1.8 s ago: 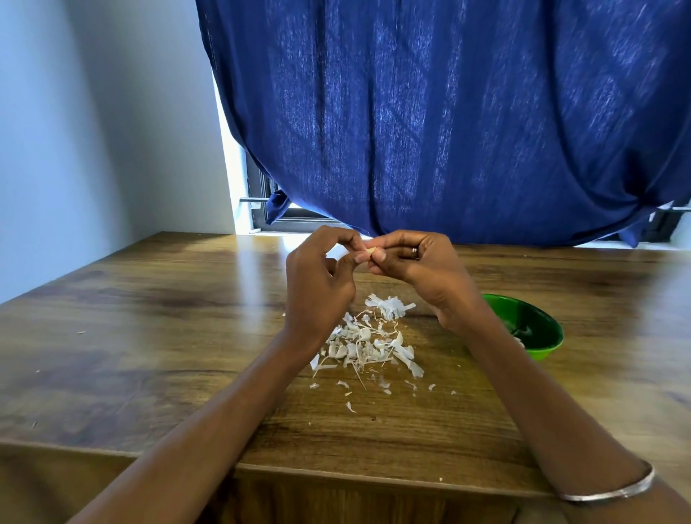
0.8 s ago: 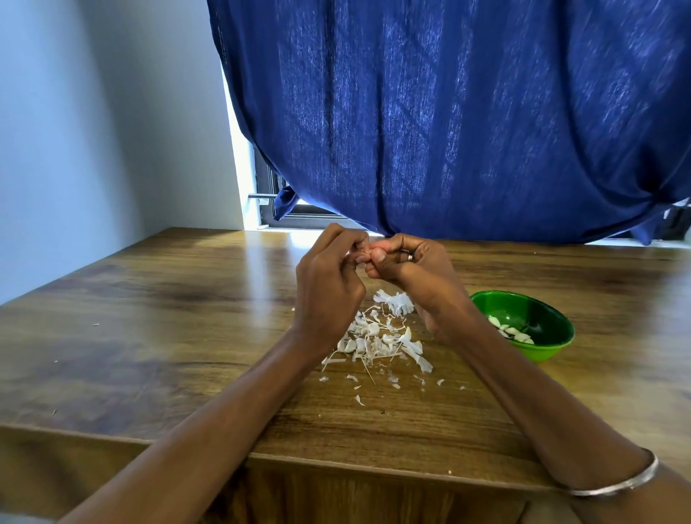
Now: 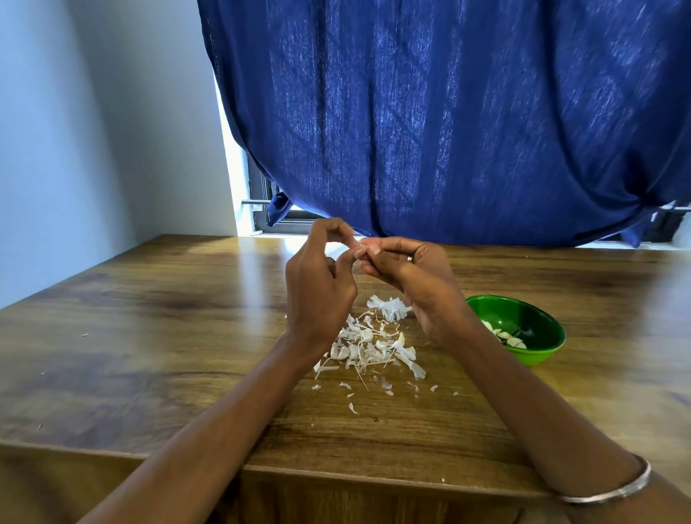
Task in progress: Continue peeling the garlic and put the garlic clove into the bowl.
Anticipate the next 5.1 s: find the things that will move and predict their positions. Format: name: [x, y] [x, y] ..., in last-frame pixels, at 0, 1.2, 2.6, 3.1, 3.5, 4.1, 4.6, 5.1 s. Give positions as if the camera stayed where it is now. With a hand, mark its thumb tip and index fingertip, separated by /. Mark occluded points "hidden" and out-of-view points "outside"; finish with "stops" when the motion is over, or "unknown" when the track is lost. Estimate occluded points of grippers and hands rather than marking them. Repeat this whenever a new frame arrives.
left hand: [351, 249]/[346, 233] [350, 241]/[354, 231] [365, 251]/[360, 250] [371, 250]/[357, 250] [368, 249]/[359, 249] [363, 249]/[360, 251] [369, 251]/[365, 251] [368, 254]/[364, 251]

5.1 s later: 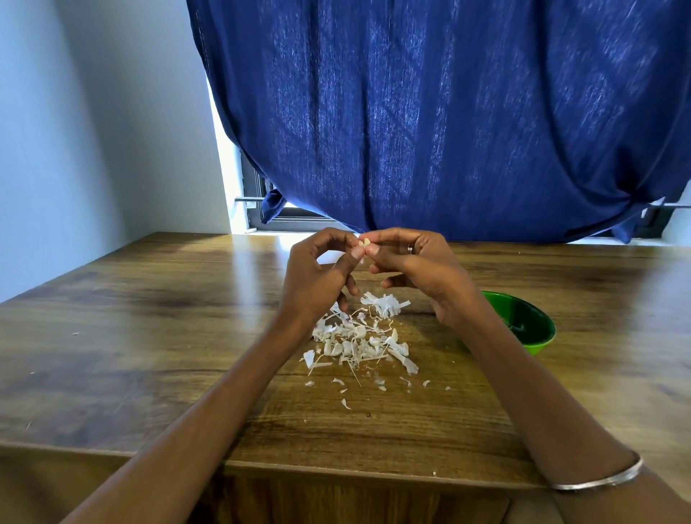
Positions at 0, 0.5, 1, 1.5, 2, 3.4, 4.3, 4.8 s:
small garlic clove: [365, 242] [372, 238] [374, 241] [473, 266] hidden hidden hidden hidden
left hand: [361, 250]/[357, 247] [353, 245]/[356, 242] [361, 252]/[359, 248] [365, 264]/[372, 253] [335, 243]/[347, 240] [355, 282]/[358, 274] [356, 281]/[354, 272] [356, 288]/[355, 277]
right hand: [367, 251]/[363, 239] [377, 239]/[373, 230] [381, 242]/[376, 233] [475, 262]/[472, 258] [487, 282]/[481, 275] [371, 294]/[363, 289] [366, 294]/[362, 282] [363, 296]/[359, 287]

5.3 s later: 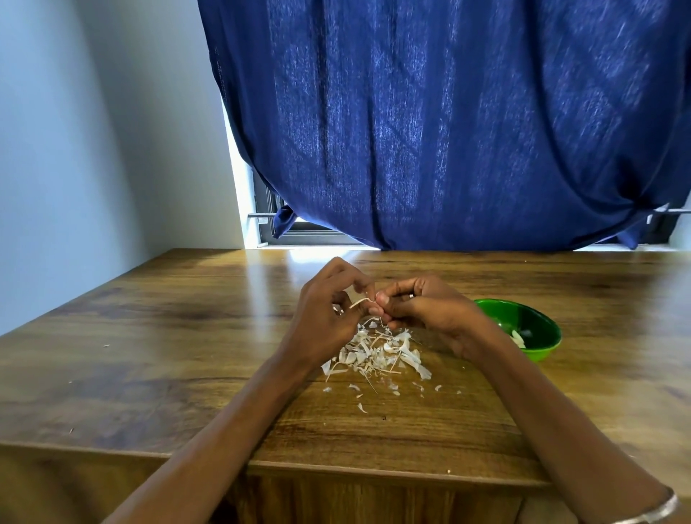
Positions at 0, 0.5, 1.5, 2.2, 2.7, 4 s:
small garlic clove: [374, 301] [369, 287] [375, 281] [369, 293] [368, 281] [360, 277]
left hand: [377, 305]/[375, 294] [360, 285]/[365, 278] [375, 283]/[368, 273] [374, 293]/[367, 289] [368, 283]/[362, 279] [351, 271]/[347, 269]
right hand: [377, 307]/[373, 304] [377, 292]/[369, 285] [382, 284]/[374, 279] [370, 301]/[368, 293] [370, 290]/[370, 283] [367, 279]/[362, 271]

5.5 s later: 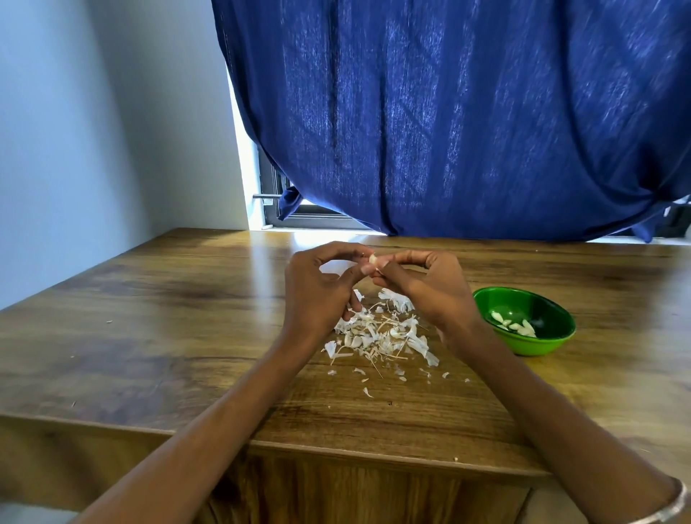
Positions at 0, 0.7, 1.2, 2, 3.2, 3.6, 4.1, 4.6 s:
left hand: [372, 262]/[367, 255] [378, 265]/[375, 254] [368, 258]/[365, 254] [365, 259]/[365, 258] [354, 273]/[371, 267] [345, 267]/[370, 259] [376, 259]/[371, 252] [359, 255]/[363, 245]
right hand: [376, 262]/[376, 263] [378, 265]/[378, 262] [387, 266]/[376, 258] [378, 271]/[370, 266] [379, 274]/[376, 271] [381, 268]/[370, 265] [377, 266]/[379, 248] [376, 263]/[372, 249]

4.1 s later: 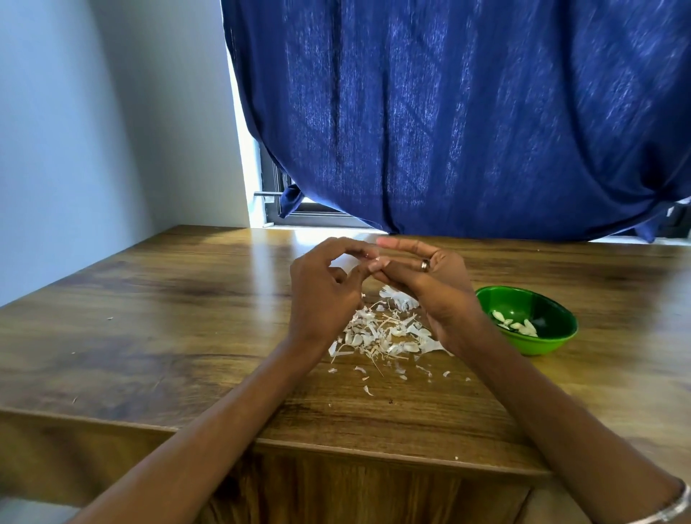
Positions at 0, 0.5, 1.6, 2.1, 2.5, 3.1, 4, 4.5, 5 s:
small garlic clove: [375, 259] [366, 253] [376, 253] [374, 256] [376, 262] [382, 253] [380, 260] [378, 258] [362, 242]
left hand: [377, 258]/[372, 250] [360, 253]/[364, 243] [370, 255]/[367, 252] [368, 254]/[368, 250] [375, 264]/[374, 252] [372, 254]/[372, 251] [378, 262]/[372, 259] [380, 263]/[376, 272] [359, 248]/[360, 248]
right hand: [378, 264]/[380, 247] [377, 261]/[373, 247] [383, 256]/[383, 250] [384, 263]/[379, 259] [380, 265]/[383, 258] [385, 257]/[391, 253] [382, 259]/[381, 256] [382, 257]/[378, 258] [386, 246]/[371, 268]

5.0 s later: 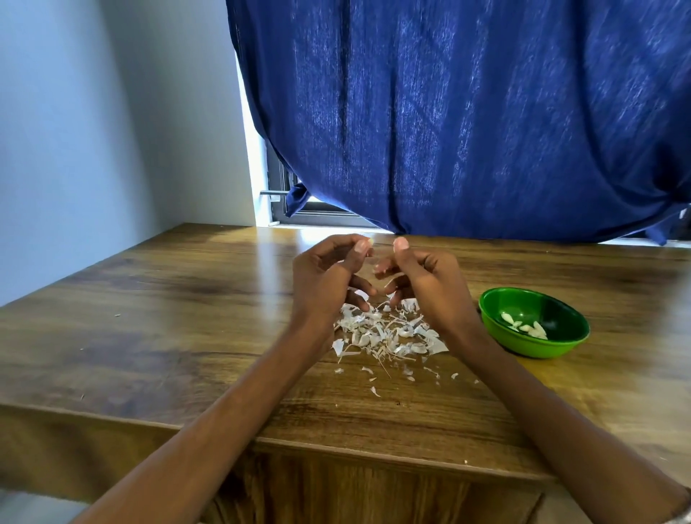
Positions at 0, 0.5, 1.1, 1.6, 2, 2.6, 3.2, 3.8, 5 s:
small garlic clove: [370, 242] [384, 254] [384, 257] [458, 261] hidden hidden hidden hidden hidden
small garlic clove: hidden hidden hidden hidden hidden hidden [399, 325] [395, 278] [396, 273]
left hand: [366, 247]/[367, 248] [379, 259]/[372, 253] [383, 261]/[367, 250] [393, 278]/[390, 274] [391, 281]/[393, 277] [361, 275]/[369, 251] [365, 275]/[376, 271] [396, 279]/[393, 269] [392, 280]/[394, 261]
right hand: [394, 246]/[378, 268] [384, 287]/[386, 262] [388, 263]/[388, 255] [465, 266]/[461, 261] [525, 297]/[516, 295] [415, 318]/[402, 310] [398, 322]/[394, 317] [396, 284]/[395, 277] [401, 270]/[399, 269]

